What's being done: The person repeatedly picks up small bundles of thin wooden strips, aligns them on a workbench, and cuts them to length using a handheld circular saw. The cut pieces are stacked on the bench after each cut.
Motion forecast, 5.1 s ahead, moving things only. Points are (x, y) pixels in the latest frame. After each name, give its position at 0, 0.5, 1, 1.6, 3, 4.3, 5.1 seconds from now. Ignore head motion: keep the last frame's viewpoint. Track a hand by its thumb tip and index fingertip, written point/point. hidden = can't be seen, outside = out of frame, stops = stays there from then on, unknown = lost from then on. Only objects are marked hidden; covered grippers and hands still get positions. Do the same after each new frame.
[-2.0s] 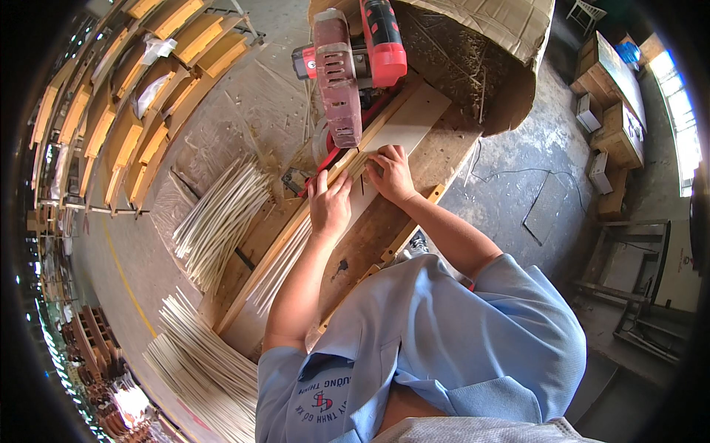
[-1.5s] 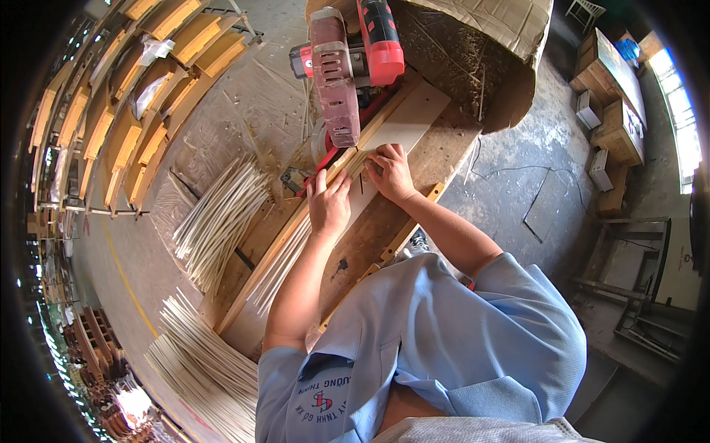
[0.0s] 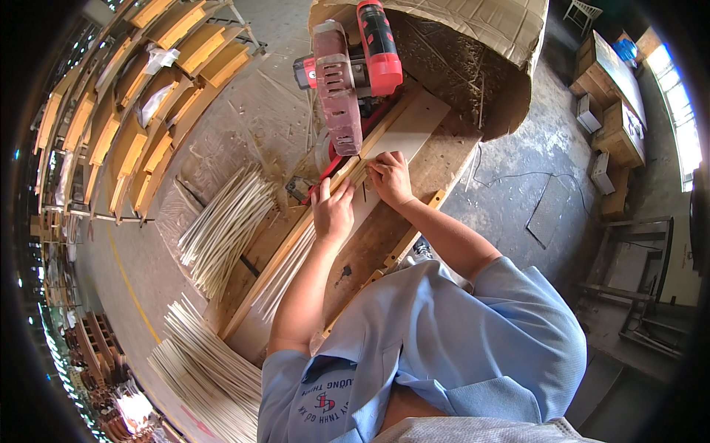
right hand: (370, 169)/(367, 164) (372, 166)/(367, 161) (372, 166)/(366, 161) (371, 166)/(366, 161) (361, 206)/(360, 175) (405, 92)/(397, 93) (346, 20)/(340, 19)

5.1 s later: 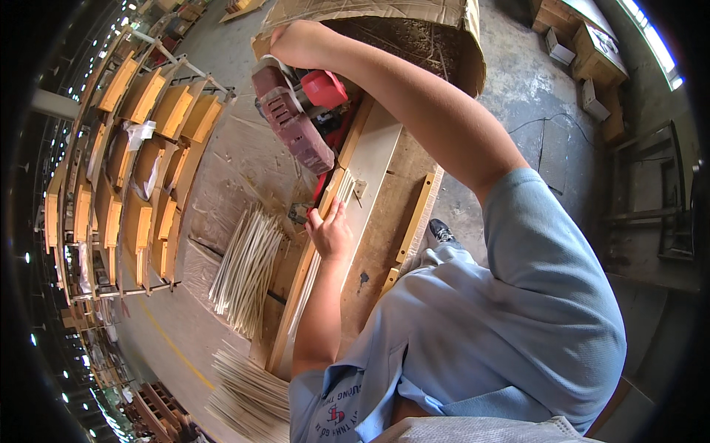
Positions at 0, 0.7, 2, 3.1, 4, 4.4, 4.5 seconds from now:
red circular saw: (297, 105) (310, 117) (321, 117) (317, 123) (308, 116) (299, 98) (300, 96)
right hand: (277, 50)/(275, 50) (314, 117)/(309, 114) (337, 154)/(322, 144) (351, 172)/(333, 158) (303, 105)/(298, 79) (326, 62)/(329, 50) (375, 97)/(371, 91)

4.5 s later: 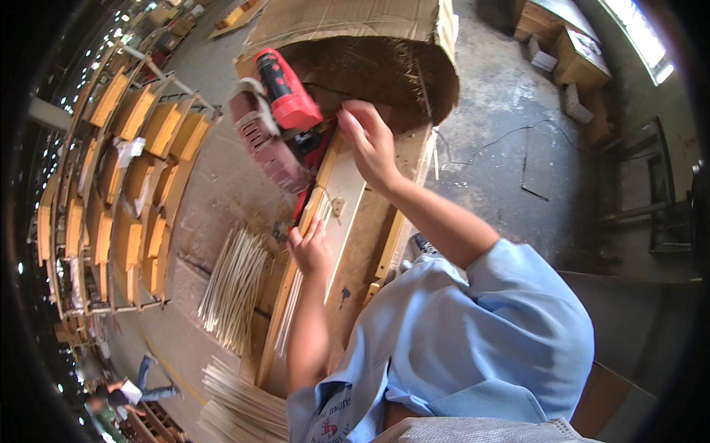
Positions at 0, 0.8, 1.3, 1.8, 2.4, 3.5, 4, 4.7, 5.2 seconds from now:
bundle of thin wooden strips: (298, 279) (299, 276) (297, 283) (291, 298) (233, 278) hidden hidden hidden hidden
left hand: (320, 236)/(319, 221) (323, 234)/(322, 218) (323, 232)/(315, 214) (301, 286)/(280, 271) (237, 285)/(228, 281) (220, 307)/(214, 306) (305, 398)/(301, 395) (299, 406)/(295, 402) (301, 408)/(298, 402)
right hand: (348, 116)/(345, 110) (424, 220)/(431, 225) (315, 213)/(314, 222) (300, 227)/(298, 233) (300, 295)/(301, 294) (305, 292)/(305, 291) (273, 384)/(281, 381) stops

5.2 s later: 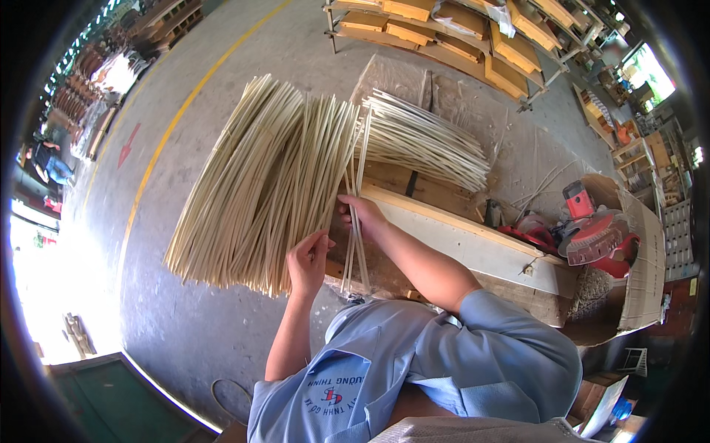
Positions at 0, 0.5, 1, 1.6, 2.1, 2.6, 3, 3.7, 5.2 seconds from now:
bundle of thin wooden strips: (354, 203) (354, 201) (359, 200) (484, 197) (522, 237) (498, 223) (473, 203) (484, 265) (483, 252)
left hand: (324, 237)/(326, 231) (333, 235)/(331, 226) (337, 231)/(333, 218) (330, 219)/(321, 211) (539, 269)/(545, 233) (539, 265)/(537, 259) (509, 252)/(504, 241) (459, 258)/(450, 253) (462, 246)/(449, 253)
right hand: (338, 196)/(341, 203) (331, 199)/(335, 204) (347, 198)/(346, 203) (479, 201)/(472, 208) (484, 273)/(479, 268) (472, 271)/(471, 267) (493, 274)/(491, 270) (500, 273)/(513, 263) (499, 269)/(511, 253)

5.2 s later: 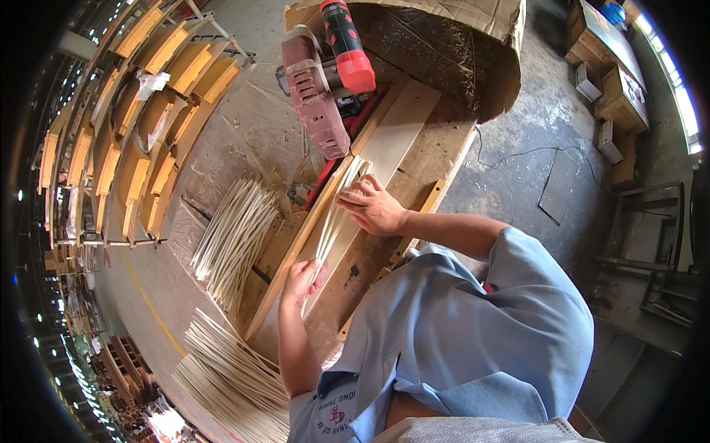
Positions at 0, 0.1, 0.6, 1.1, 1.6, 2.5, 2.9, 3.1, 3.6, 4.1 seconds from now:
left hand: (317, 258)/(324, 269) (317, 257)/(324, 269) (316, 256)/(325, 268) (315, 255)/(324, 268) (315, 253)/(322, 266) (310, 253)/(313, 269) (308, 253)/(302, 268) (308, 252)/(302, 268) (320, 239)/(316, 230) (345, 212)/(342, 190)
right hand: (354, 218)/(336, 204) (353, 218)/(335, 203) (350, 217)/(336, 202) (349, 214)/(335, 196) (349, 216)/(336, 196) (349, 222)/(337, 197) (347, 222)/(338, 194) (346, 223)/(337, 194) (345, 226)/(338, 192) (350, 225)/(338, 186)

